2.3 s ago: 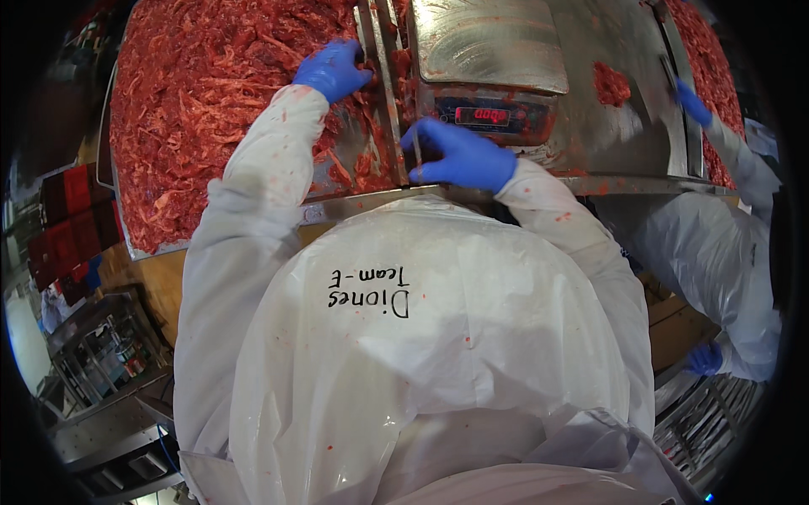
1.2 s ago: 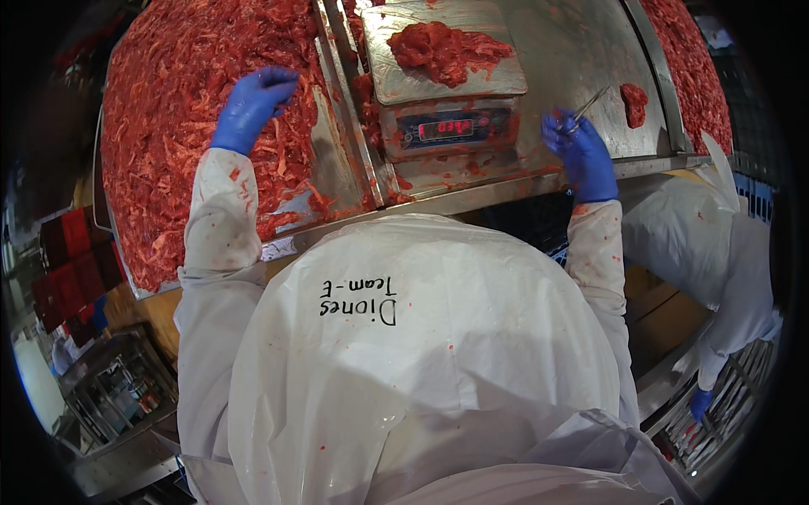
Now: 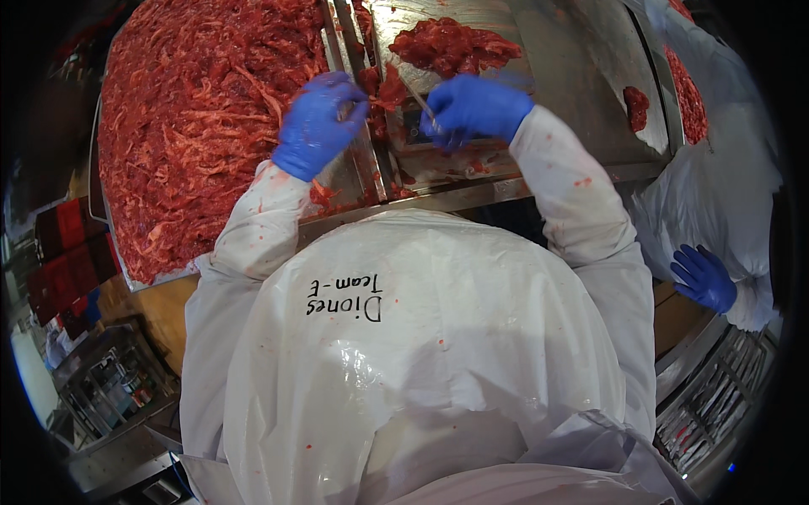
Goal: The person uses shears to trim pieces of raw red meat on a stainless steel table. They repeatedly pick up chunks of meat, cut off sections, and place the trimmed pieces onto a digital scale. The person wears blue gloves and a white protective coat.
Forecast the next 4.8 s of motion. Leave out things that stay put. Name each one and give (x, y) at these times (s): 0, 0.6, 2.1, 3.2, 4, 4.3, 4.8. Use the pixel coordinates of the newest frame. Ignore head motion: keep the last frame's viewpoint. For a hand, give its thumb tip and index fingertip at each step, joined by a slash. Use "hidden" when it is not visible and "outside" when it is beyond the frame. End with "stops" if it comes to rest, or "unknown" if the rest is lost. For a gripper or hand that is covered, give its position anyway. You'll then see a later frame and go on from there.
metal shears: (421, 101) (481, 57) (541, 141) (499, 154) (500, 159) (496, 131) (467, 111)
raw meat portion: (453, 47) (459, 47) (581, 63) stops
raw meat portion: hidden hidden hidden (381, 132) (436, 48) (436, 48) (460, 43)
left hand: (358, 104)/(358, 91) (421, 71)/(426, 25) (332, 130)/(335, 112) (340, 156)/(341, 139) (365, 162)/(366, 142) (351, 49)/(346, 19) (414, 91)/(418, 78)
right hand: (426, 133)/(426, 134) (470, 94)/(461, 79) (510, 157)/(526, 134) (482, 167)/(501, 146) (487, 170)/(502, 152) (483, 152)/(481, 136) (471, 134)/(453, 140)

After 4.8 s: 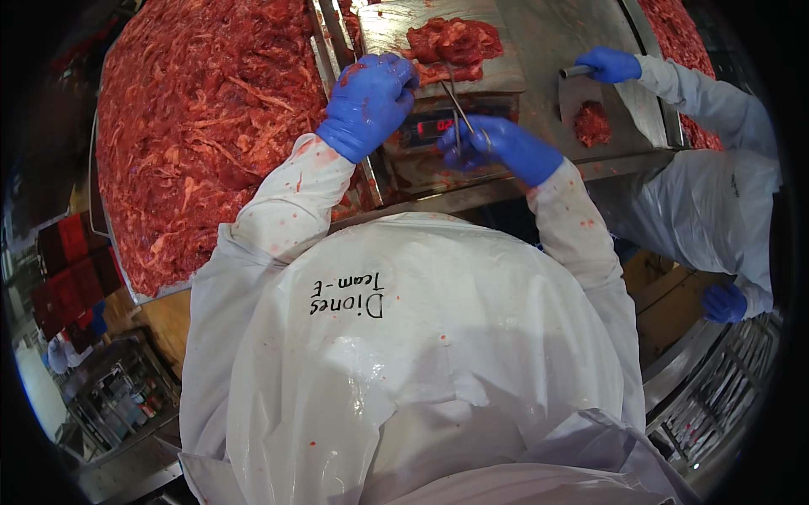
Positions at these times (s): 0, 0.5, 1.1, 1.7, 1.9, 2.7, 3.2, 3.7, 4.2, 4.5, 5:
metal shears: (461, 111) (427, 90) (420, 101) (469, 168) (578, 89) (466, 31) (507, 152) (497, 156) (507, 160) (509, 142) (440, 106)
raw meat portion: (451, 43) (451, 41) (448, 39) (529, 21) stops
raw meat portion: hidden hidden hidden hidden hidden hidden (404, 42) (452, 51) stops
left hand: (407, 93)/(411, 80) (373, 110)/(378, 102) (355, 150)/(362, 141) (231, 136)/(215, 116) (277, 73)/(248, 46) (298, 194)/(302, 162) (401, 63)/(405, 32) (317, 162)/(319, 153) (355, 65)/(352, 51) (406, 94)/(393, 78) (400, 84)/(394, 75)
right hand: (466, 134)/(448, 141) (425, 105)/(415, 116) (420, 119)/(408, 128) (469, 190)/(455, 180) (546, 93)/(553, 80) (446, 56)/(465, 15) (485, 170)/(496, 148) (476, 179)/(491, 153) (488, 171)/(497, 150) (495, 162)/(497, 142) (447, 138)/(439, 142)

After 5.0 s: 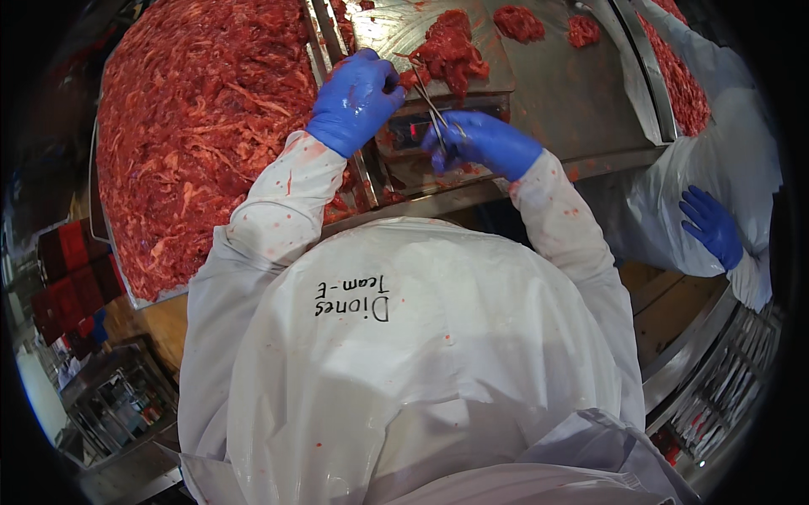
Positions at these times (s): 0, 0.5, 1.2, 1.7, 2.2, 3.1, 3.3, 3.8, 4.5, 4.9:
metal shears: (431, 107) (415, 105) (546, 49) (473, 158) (527, 103) (445, 120) (427, 95) (418, 94) (467, 153) (564, 64)
raw meat portion: (447, 52) (447, 51) (570, 100) (560, 95) (560, 95) hidden hidden hidden hidden hidden
raw meat portion: hidden hidden hidden (427, 35) (449, 50) stops
left hand: (393, 87)/(387, 79) (357, 122)/(353, 114) (255, 170)/(253, 148) (414, 29)/outside (351, 53)/(350, 31) (384, 92)/(374, 82) (383, 105)/(376, 95) (375, 87)/(370, 78) (323, 162)/(327, 152) (373, 60)/(365, 3)
right hand: (438, 138)/(431, 143) (416, 130)/(414, 136) (517, 45)/(543, 37) (458, 174)/(468, 148) (505, 111)/(502, 96) (447, 131)/(434, 144) (430, 100)/(417, 112) (421, 116)/(415, 127) (466, 193)/(455, 181) (535, 62)/(547, 50)

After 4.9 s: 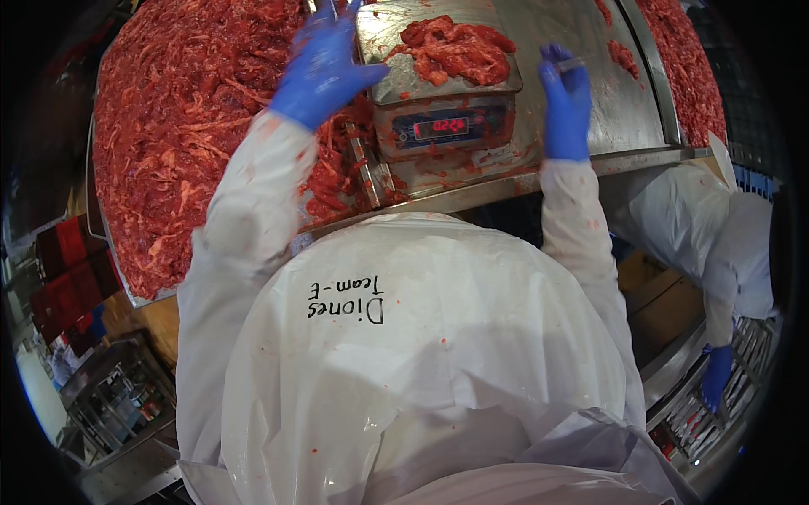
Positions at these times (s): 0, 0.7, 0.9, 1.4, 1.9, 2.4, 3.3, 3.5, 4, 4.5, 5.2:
metal shears: (570, 64) (542, 110) (536, 121) (527, 131) (524, 131) (522, 130) (522, 131) (530, 130) (449, 100) (428, 103) (506, 163)
raw meat portion: (455, 50) (544, 31) (560, 65) (560, 65) (560, 65) (560, 65) (560, 65) (560, 65) (560, 65) hidden hidden
raw meat portion: hidden hidden (346, 131) (450, 45) (436, 45) (436, 45) (436, 45) (436, 45) (432, 54) (431, 47) (433, 47)
left hand: (374, 57)/outside (325, 150)/(329, 118) (330, 145)/(335, 130) (409, 46)/(404, 19) (366, 161)/(370, 138) (339, 217)/(357, 193) (354, 154)/(366, 139) (367, 53)/(368, 35) (389, 102)/(391, 83) (372, 97)/(365, 79) (236, 140)/(216, 115)
right hand: (541, 61)/(553, 49) (511, 32)/(523, 30) (507, 126)/(526, 108) (496, 148)/(515, 126) (494, 148)/(512, 126) (492, 147)/(509, 125) (491, 148)/(510, 126) (497, 147)/(515, 125) (453, 135)/(446, 132) (433, 126)/(423, 136) (502, 185)/(491, 173)

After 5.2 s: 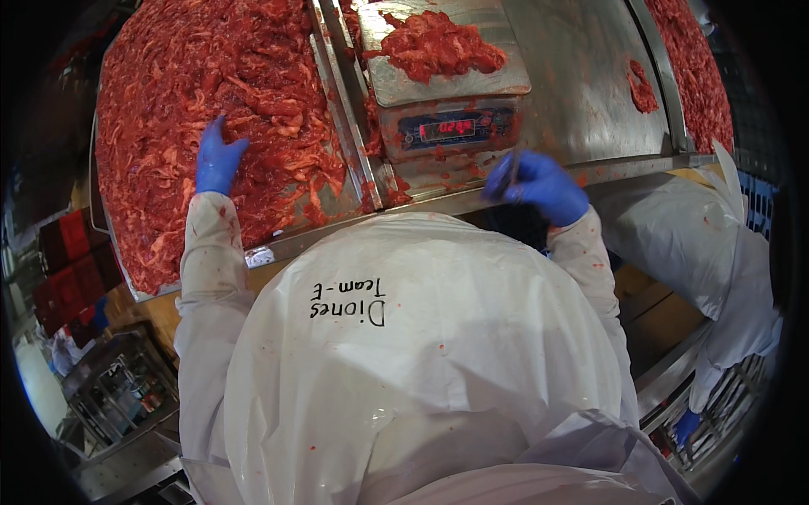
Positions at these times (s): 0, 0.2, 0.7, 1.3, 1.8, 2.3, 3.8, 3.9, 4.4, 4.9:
metal shears: (512, 168) (541, 112) (445, 118) (431, 101) (418, 89) (364, 69) (471, 159) (475, 157) (438, 86) (427, 158)
raw meat portion: (440, 47) (440, 47) (455, 52) (455, 54) (454, 52) (461, 43) (564, 71) (564, 71) hidden hidden
raw meat portion: hidden hidden hidden hidden hidden hidden (418, 84) (424, 79) (411, 60) (431, 53)
left hand: (239, 135)/(220, 109) (317, 65)/(294, 28) (392, 93)/(395, 75) (389, 82)/(383, 77) (364, 111)/(360, 105) (325, 135)/(322, 123) (426, 48)/(437, 10) (357, 68)/(362, 35) (364, 103)/(366, 95) (370, 120)/(368, 100)
right hand: (508, 191)/(496, 178) (525, 127)/(521, 115) (447, 158)/(438, 144) (435, 126)/(425, 138) (415, 105)/(405, 114) (362, 95)/(366, 42) (458, 190)/(473, 161) (458, 188)/(475, 159) (435, 131)/(435, 117) (458, 186)/(455, 160)

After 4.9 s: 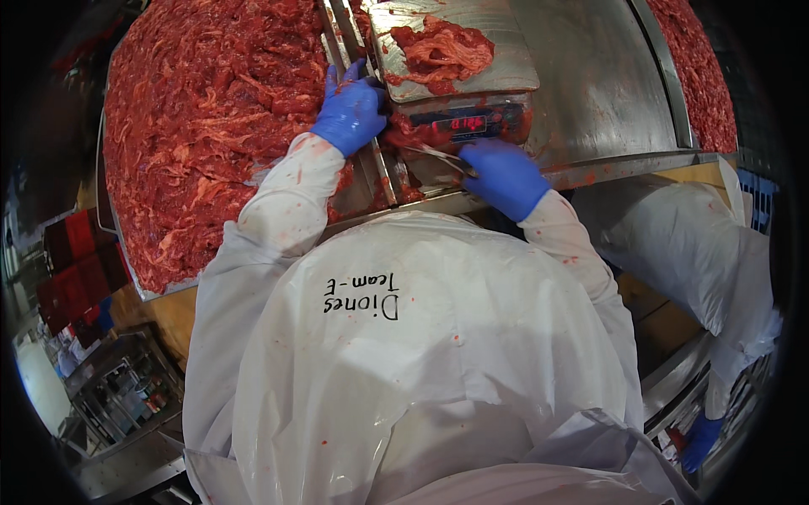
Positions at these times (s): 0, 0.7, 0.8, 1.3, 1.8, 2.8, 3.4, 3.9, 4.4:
metal shears: (440, 155) (561, 135) (528, 132) (483, 139) (433, 94) (527, 102) (414, 172) (437, 142) (564, 121)
raw meat portion: (440, 54) (440, 54) (440, 54) (467, 49) stops
left hand: (383, 118)/(381, 98) (327, 129)/(328, 115) (345, 65)/(348, 46) (407, 74)/(399, 63) (399, 79)/(398, 73) (383, 73)/(367, 25) (352, 136)/(351, 120) (351, 122)/(345, 104) (352, 132)/(364, 125)
right hand: (470, 184)/(467, 158) (541, 161)/(535, 148) (516, 151)/(507, 141) (495, 147)/(466, 163) (441, 101)/(424, 118) (512, 132)/(504, 114) (433, 206)/(434, 201) (442, 187)/(432, 170) (550, 135)/(541, 122)

